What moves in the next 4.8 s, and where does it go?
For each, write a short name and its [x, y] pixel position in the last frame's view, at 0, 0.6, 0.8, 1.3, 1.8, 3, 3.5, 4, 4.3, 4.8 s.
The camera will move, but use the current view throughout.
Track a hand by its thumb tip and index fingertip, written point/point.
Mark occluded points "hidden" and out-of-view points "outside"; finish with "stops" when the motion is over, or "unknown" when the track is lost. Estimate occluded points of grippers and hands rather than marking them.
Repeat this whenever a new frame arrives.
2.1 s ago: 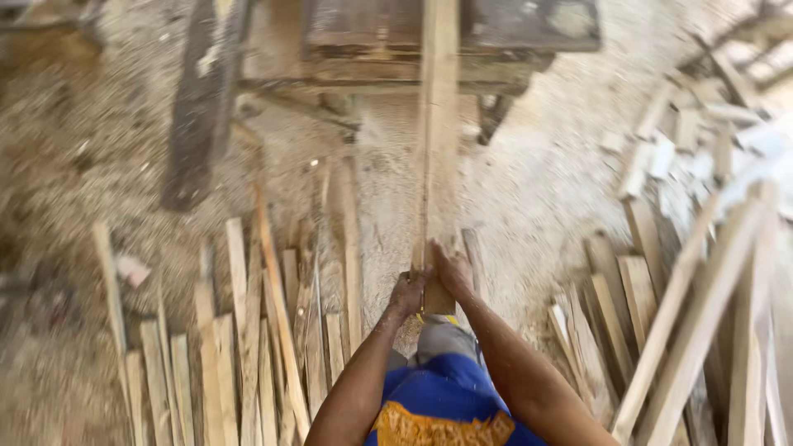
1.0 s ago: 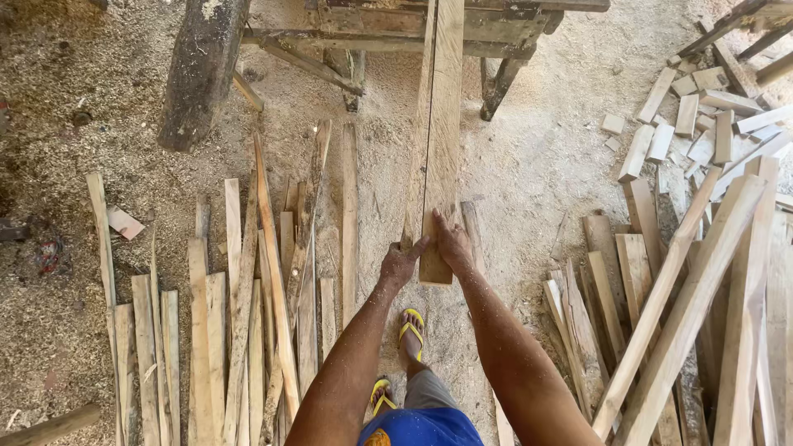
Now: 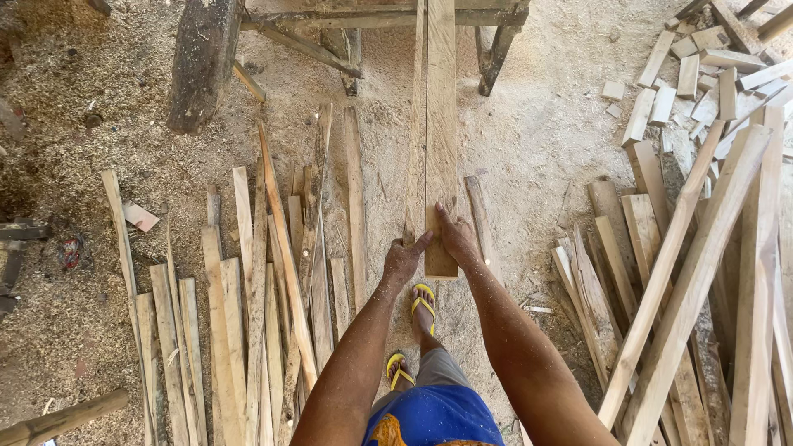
long pale sawn board: [441, 105] [440, 116] [441, 121] [440, 136] [443, 148] [439, 191] [439, 220] [443, 241] [443, 258] [443, 302]
thin wood edge strip: [416, 114] [414, 128] [416, 135] [414, 153] [415, 166] [410, 213] [409, 243] [413, 267] [414, 284] [412, 328]
left hand: [435, 228]/[413, 242] [434, 253]/[410, 263] [435, 262]/[410, 266] [435, 284]/[407, 289] [439, 299]/[399, 299] [434, 349]/[395, 338] [437, 371]/[394, 357] [439, 398]/[397, 379] [442, 416]/[395, 392] outside/[399, 427]
right hand: [436, 201]/[448, 218] [433, 221]/[459, 233] [435, 230]/[458, 241] [433, 250]/[453, 263] [434, 264]/[452, 274] [431, 310]/[442, 318] [434, 334]/[447, 338] [434, 357]/[453, 353] [433, 377]/[438, 383] [432, 416]/[433, 413]

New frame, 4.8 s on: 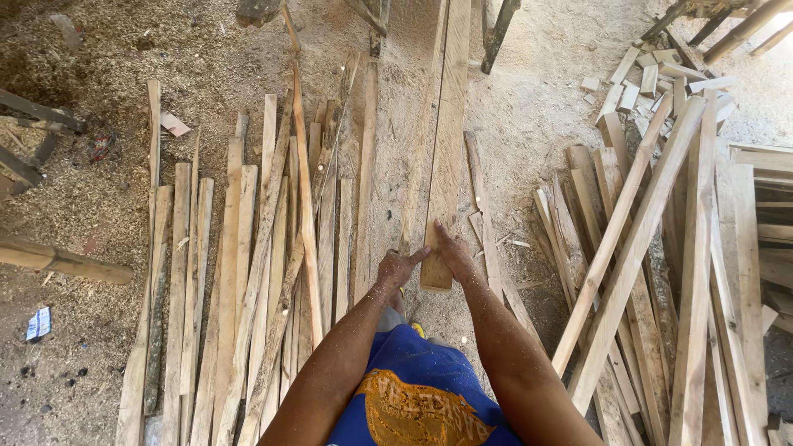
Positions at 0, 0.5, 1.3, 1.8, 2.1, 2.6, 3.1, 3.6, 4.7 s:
long pale sawn board: [451, 114] [450, 147] [445, 233] [467, 270] [508, 286] [503, 247] [503, 141] [539, 178] [726, 227]
thin wood edge strip: [428, 118] [422, 151] [328, 297] [302, 318] stops
left hand: [438, 244]/[398, 254] [432, 264]/[401, 280] outside [493, 386]/[435, 355] [551, 408]/[507, 369] [531, 327]/[522, 333] [537, 342]/[530, 354] [519, 95]/[507, 122] outside
right hand: [432, 212]/[429, 236] [435, 237]/[433, 257] [411, 373]/[415, 362] [420, 435]/[424, 398] [481, 442]/[475, 435] [508, 426]/[522, 437] [500, 242]/[514, 238] [556, 283]/[573, 260] [696, 325]/[697, 326]

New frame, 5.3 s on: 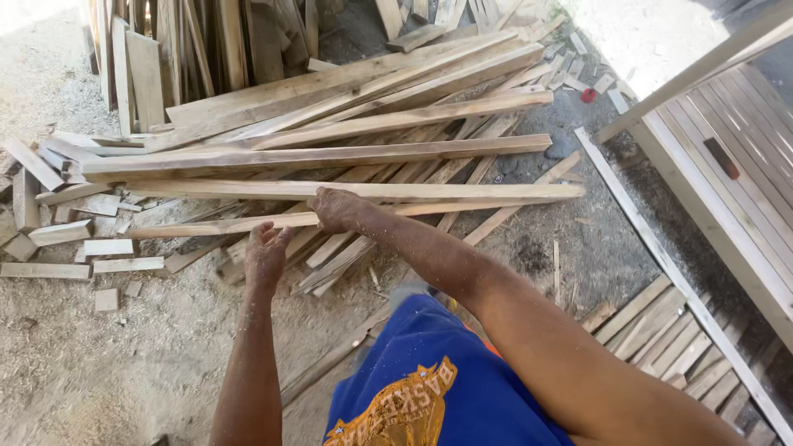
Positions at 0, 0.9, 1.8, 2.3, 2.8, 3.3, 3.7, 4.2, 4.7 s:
left hand: [289, 226]/[271, 221] outside outside outside outside outside outside outside outside
right hand: [319, 226]/[311, 205] outside outside outside outside outside outside outside outside

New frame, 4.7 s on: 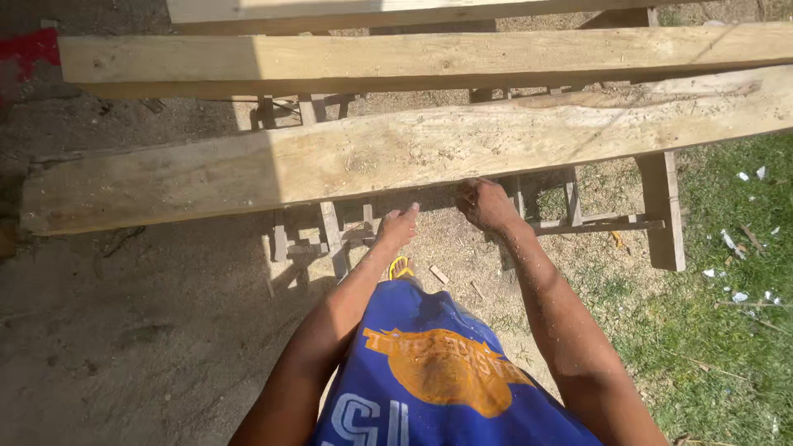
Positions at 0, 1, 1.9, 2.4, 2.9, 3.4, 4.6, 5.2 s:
wide rough plank with bark edge: [415, 149] [401, 172] [388, 222] [381, 314] [294, 354] [180, 339] [10, 345] [9, 355]
left hand: [426, 193]/[418, 213] [393, 165]/[388, 169] [367, 244]/[366, 242] [313, 356]/[322, 348] [193, 425]/[219, 396] [33, 407]/[76, 383] outside outside
right hand: [451, 196]/[455, 183] [475, 129]/[487, 126] [448, 189]/[469, 174] [409, 307]/[430, 285] [315, 347]/[338, 331] [172, 341]/[193, 324] outside/[23, 312] outside/[20, 317]

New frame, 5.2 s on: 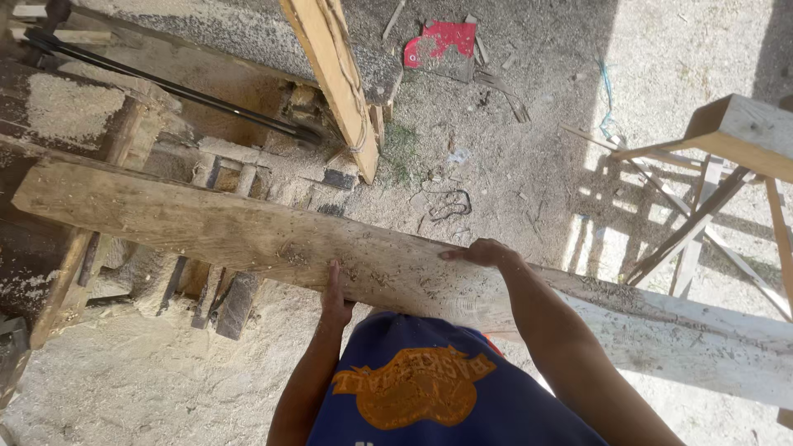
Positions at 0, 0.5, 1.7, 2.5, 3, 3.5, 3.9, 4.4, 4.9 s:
wide rough plank with bark edge: [415, 275] [431, 273] [477, 285] [547, 286] [572, 293] [572, 289] [570, 304] [570, 320] [602, 320]
left hand: [365, 278]/[334, 246] [353, 253]/[357, 262] [572, 300]/[539, 318] [744, 346]/[717, 345] [738, 345]/[714, 340] [719, 353]/[698, 340] [712, 374]/[693, 358] [697, 386]/[680, 361] [717, 373]/[686, 351]
right hand: [436, 255]/[457, 256] [436, 250]/[465, 257] [609, 284]/[605, 276] [750, 315]/[774, 321] [752, 311]/[726, 282] [752, 321]/[716, 310] [733, 304]/[713, 307] [715, 311]/[692, 310] [733, 297]/[709, 299]

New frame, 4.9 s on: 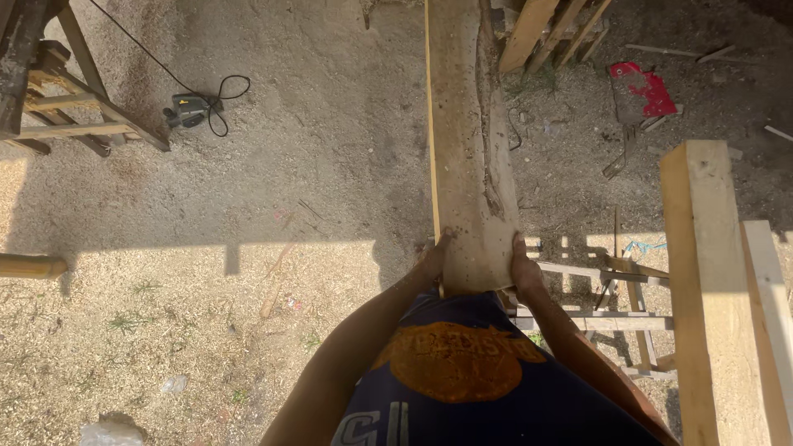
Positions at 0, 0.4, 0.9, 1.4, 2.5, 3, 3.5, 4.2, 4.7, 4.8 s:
wide rough plank with bark edge: [466, 99] [466, 104] [465, 101] [466, 106] [464, 85] [462, 72] [466, 66] [465, 57] stops
left hand: [452, 222]/[457, 239] [451, 232]/[453, 256] [449, 230]/[458, 245] [452, 229]/[455, 255] [454, 212]/[445, 239] [453, 202]/[451, 231] [452, 191]/[460, 222] [451, 175]/[454, 211] [449, 187]/[452, 215] [459, 199]/[452, 208]
right hand: [521, 229]/[508, 262] [515, 236]/[504, 274] [518, 230]/[505, 266] [520, 235]/[510, 269] [497, 232]/[513, 217] [508, 199]/[512, 237] [512, 189]/[505, 224] [507, 172]/[500, 211] [503, 182]/[498, 217] [506, 186]/[500, 224]

